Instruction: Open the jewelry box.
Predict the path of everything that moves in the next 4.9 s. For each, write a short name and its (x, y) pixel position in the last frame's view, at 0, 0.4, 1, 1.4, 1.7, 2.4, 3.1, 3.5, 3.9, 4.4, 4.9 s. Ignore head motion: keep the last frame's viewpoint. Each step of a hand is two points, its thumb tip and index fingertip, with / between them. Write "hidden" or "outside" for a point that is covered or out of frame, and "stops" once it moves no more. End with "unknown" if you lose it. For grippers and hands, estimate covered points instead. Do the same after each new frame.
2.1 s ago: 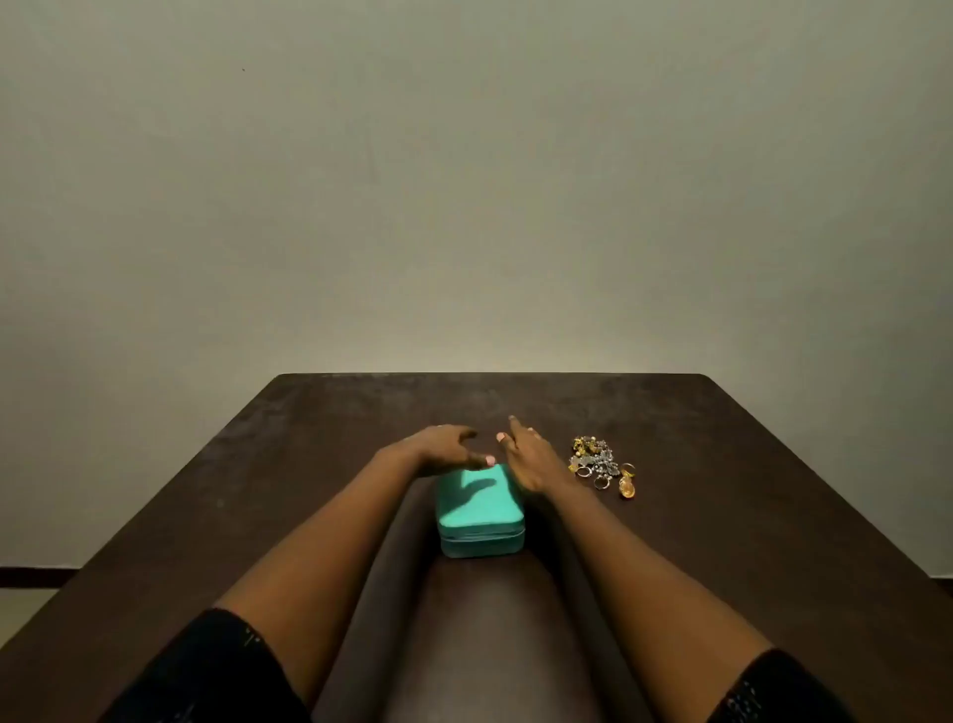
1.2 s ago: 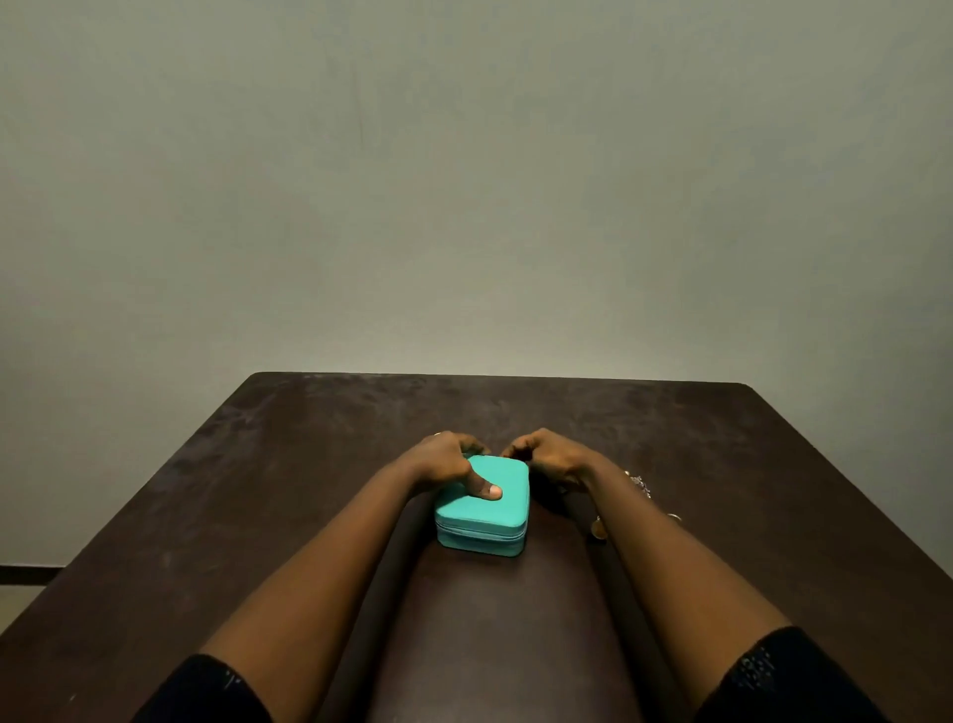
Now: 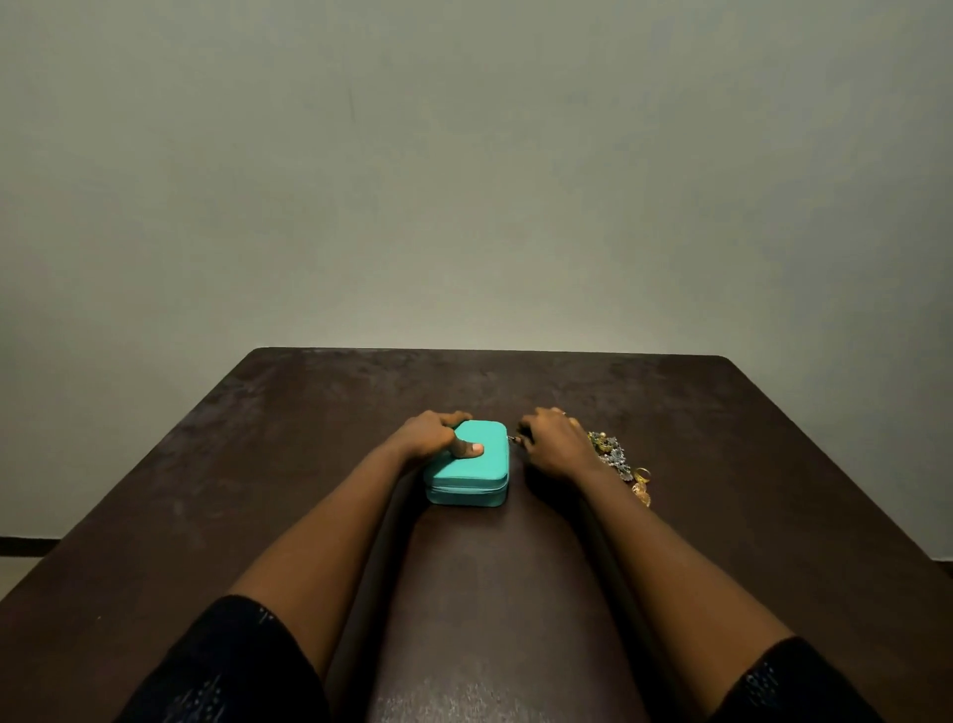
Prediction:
turquoise jewelry box: (469, 464) (472, 466) (472, 466) (462, 470) (462, 469) (461, 469) (464, 465) (465, 463) (464, 465) (463, 473) (453, 483)
left hand: (479, 448)/(471, 416) (481, 447)/(465, 415) (483, 445)/(459, 415) (408, 427)/(405, 435) (442, 487)/(417, 493) (424, 498)/(418, 502) (405, 452)/(405, 451) (425, 429)/(427, 426) (435, 428)/(439, 422) (454, 497)/(443, 423) (440, 439)/(438, 429)
right hand: (521, 428)/(524, 426) (523, 466)/(530, 467) (468, 502)/(476, 502) (490, 508)/(486, 459) (483, 496)/(470, 438) (486, 493)/(471, 440) (485, 495)/(472, 446) (485, 494)/(474, 445) (485, 498)/(474, 449) (483, 506)/(479, 456) (483, 522)/(505, 426)

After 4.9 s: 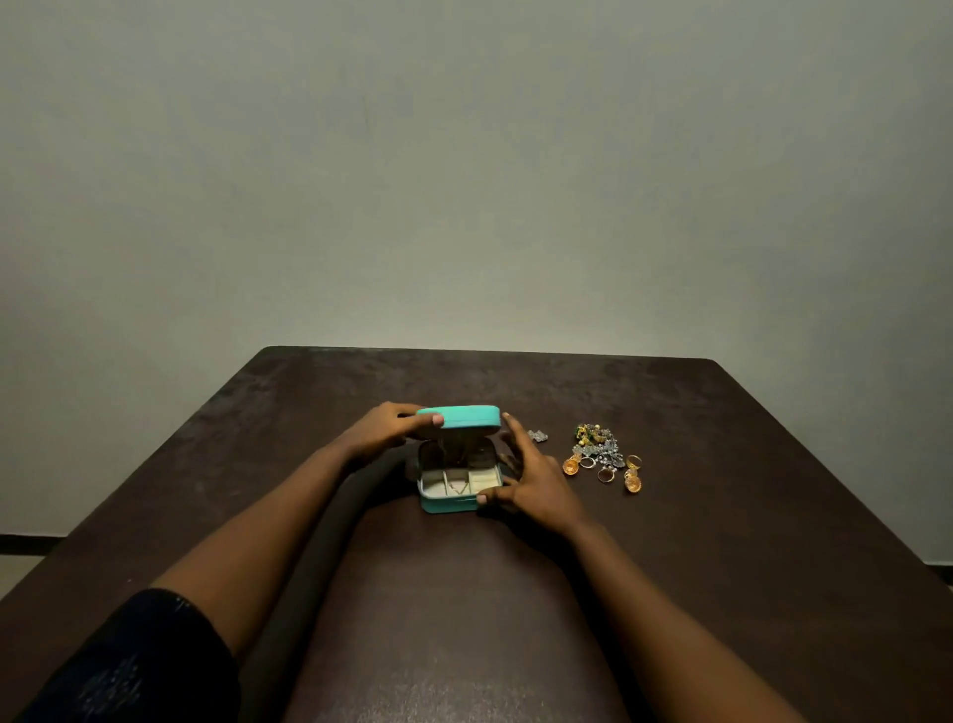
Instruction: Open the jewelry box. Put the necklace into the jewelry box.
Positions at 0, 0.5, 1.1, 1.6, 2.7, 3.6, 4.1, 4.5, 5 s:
thin beaded necklace with pearl pendant: hidden (449, 430) (449, 430) (449, 430) (449, 435) (451, 427) (444, 416) (455, 408) (454, 397)
left hand: (447, 423)/(444, 417) (412, 382)/(419, 435) (421, 396)/(433, 420) (432, 416)/(433, 408) (431, 418)/(437, 412) (430, 417)/(433, 405) (429, 417)/(434, 404) (425, 405)/(420, 394) (442, 416)/(450, 393)
right hand: (486, 500)/(507, 414) (468, 509)/(480, 437) (473, 462)/(476, 450) (483, 413)/(478, 419) (462, 407)/(464, 415) (462, 391)/(468, 387) (446, 379)/(450, 382) (460, 364)/(459, 371) (465, 342)/(463, 347)

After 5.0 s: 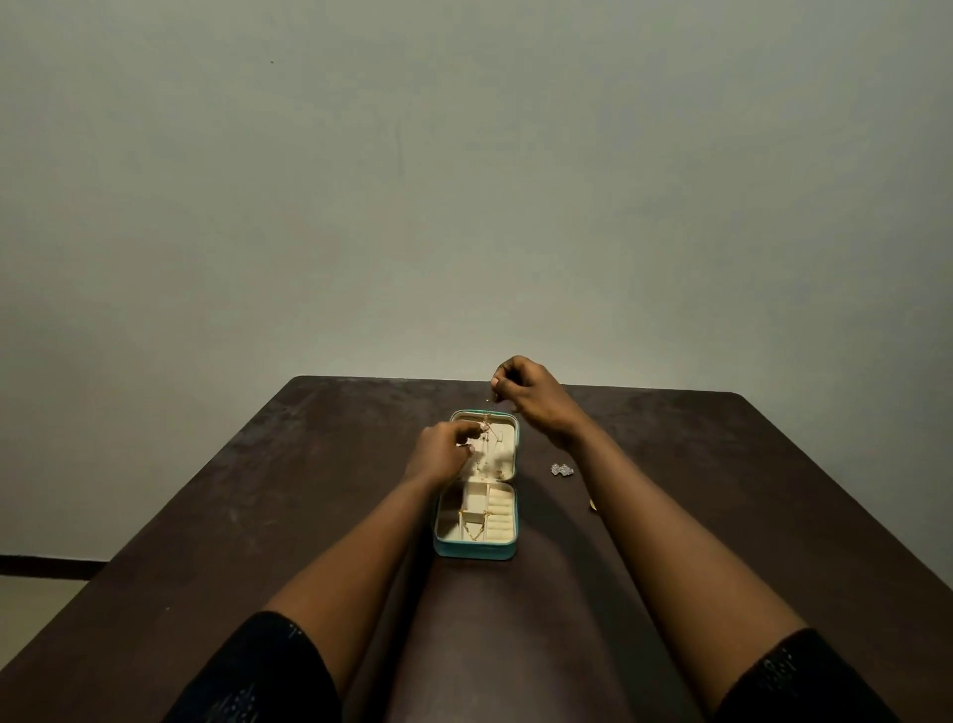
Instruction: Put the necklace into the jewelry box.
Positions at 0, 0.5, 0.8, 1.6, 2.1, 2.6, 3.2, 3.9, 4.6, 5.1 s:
thin beaded necklace with pearl pendant: (487, 431) (503, 441) (501, 454) (477, 422) (504, 396) (560, 447) (566, 395) (554, 458) (537, 479) (540, 482)
left hand: (469, 448)/(477, 425) (472, 450)/(487, 445) (465, 470)/(476, 475) (481, 479)/(478, 479) (501, 383)/(505, 371) (493, 344)/(497, 366) (540, 312)/(547, 305) (525, 388)/(539, 384) (529, 433)/(536, 430) (533, 429)/(538, 429)
right hand: (494, 376)/(493, 382) (531, 394)/(521, 388) (519, 412)/(501, 414) (500, 372)/(492, 365) (499, 345)/(492, 335) (548, 379)/(548, 364) (573, 467)/(571, 449) (569, 506)/(572, 513) (551, 518)/(536, 511) (548, 519)/(534, 530)

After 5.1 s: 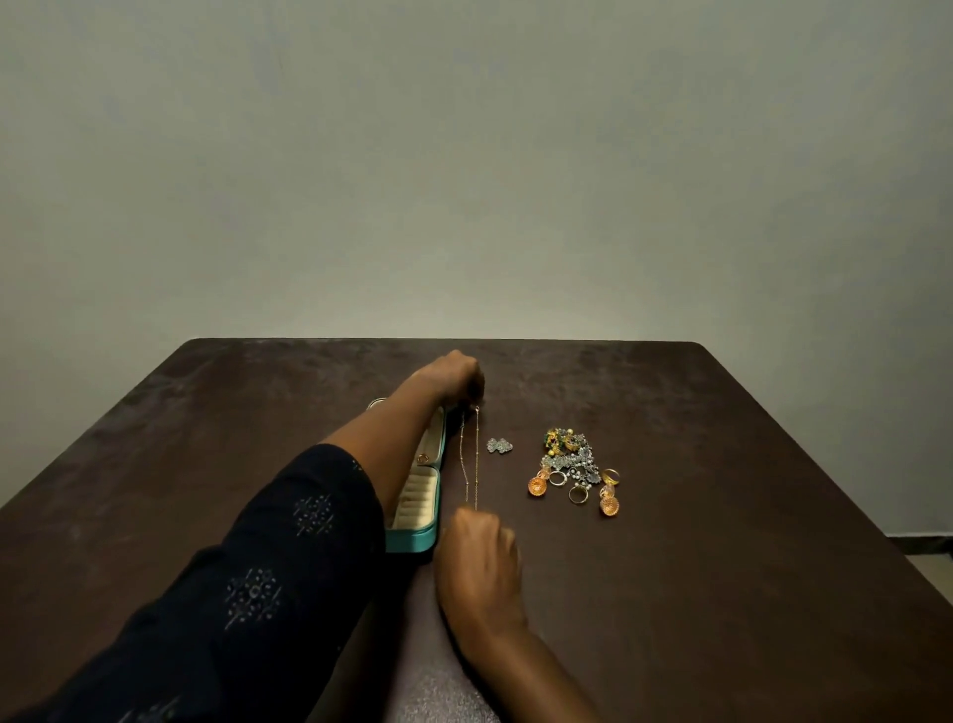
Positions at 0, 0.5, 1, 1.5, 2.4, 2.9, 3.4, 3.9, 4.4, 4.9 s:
turquoise jewelry box: (421, 480) (421, 480) (421, 480) (421, 480) (394, 474) (398, 483) stops
thin beaded necklace with pearl pendant: (469, 467) (467, 468) (461, 495) stops
thin gold necklace with ring pendant: (400, 448) (400, 448) (400, 448) (400, 448) (400, 448) (400, 448) (390, 449) (382, 439) (381, 451) (396, 440)
small silver earring: (499, 446) (499, 446) (501, 446) (536, 444) stops
left hand: (469, 397)/(476, 395) (469, 398)/(477, 394) (505, 450)/(504, 432) (518, 432)/(525, 427) (373, 410)/(364, 407) (374, 416)/(379, 418) (364, 409)/(368, 403) (365, 410)/(367, 400) (357, 419)/(367, 382) (382, 424)/(387, 410)
right hand: (472, 517)/(458, 528) (474, 525)/(459, 530) (531, 474)/(533, 483) (562, 476)/(564, 480) (440, 415)/(439, 414) (446, 425)/(453, 416) (433, 418)/(436, 409) (400, 385)/(405, 394) (438, 385)/(433, 389) (464, 398)/(452, 397)

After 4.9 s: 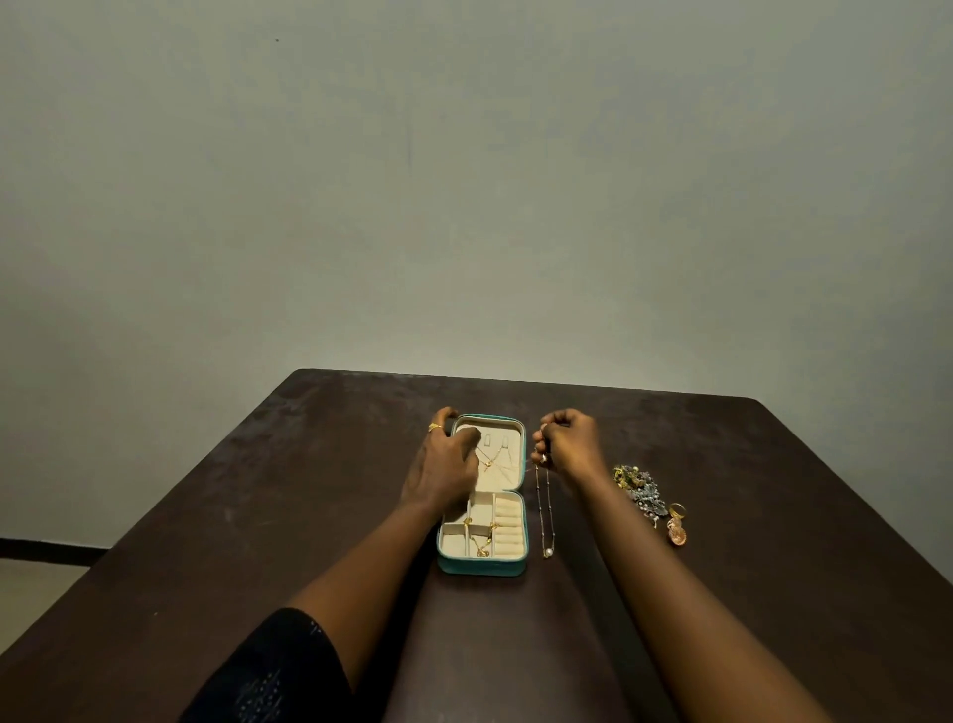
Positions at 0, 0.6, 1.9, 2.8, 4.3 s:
thin gold necklace with ring pendant: (497, 456) (491, 456) (489, 446) (488, 426) (568, 413)
left hand: (473, 447)/(476, 436) (474, 449)/(474, 438) (472, 450)/(470, 428) (464, 388)/(475, 389) (539, 324)/(560, 317)
right hand: (548, 428)/(540, 425) (524, 436)/(521, 430) (487, 405)/(490, 420) (497, 440)/(494, 445) (569, 489)/(567, 474)

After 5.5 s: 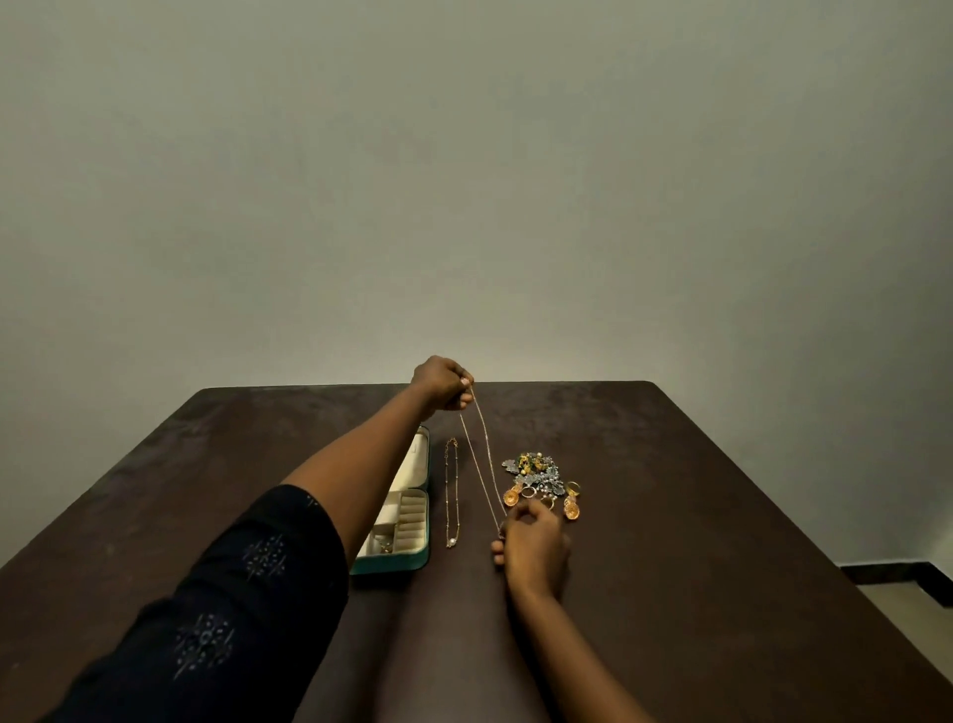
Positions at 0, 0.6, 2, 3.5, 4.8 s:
thin gold necklace with ring pendant: (482, 461) (481, 472) (472, 485) stops
gold chain with small beads: (383, 544) hidden hidden (386, 507) (427, 417)
left hand: (457, 384)/(470, 388) (477, 423)/(473, 416) (444, 420)/(450, 414) (369, 510)/(381, 494) (368, 372)/(381, 366)
right hand: (516, 522)/(499, 516) (490, 525)/(484, 538) (507, 526)/(489, 522) (398, 474)/(389, 486) (465, 384)/(459, 382)

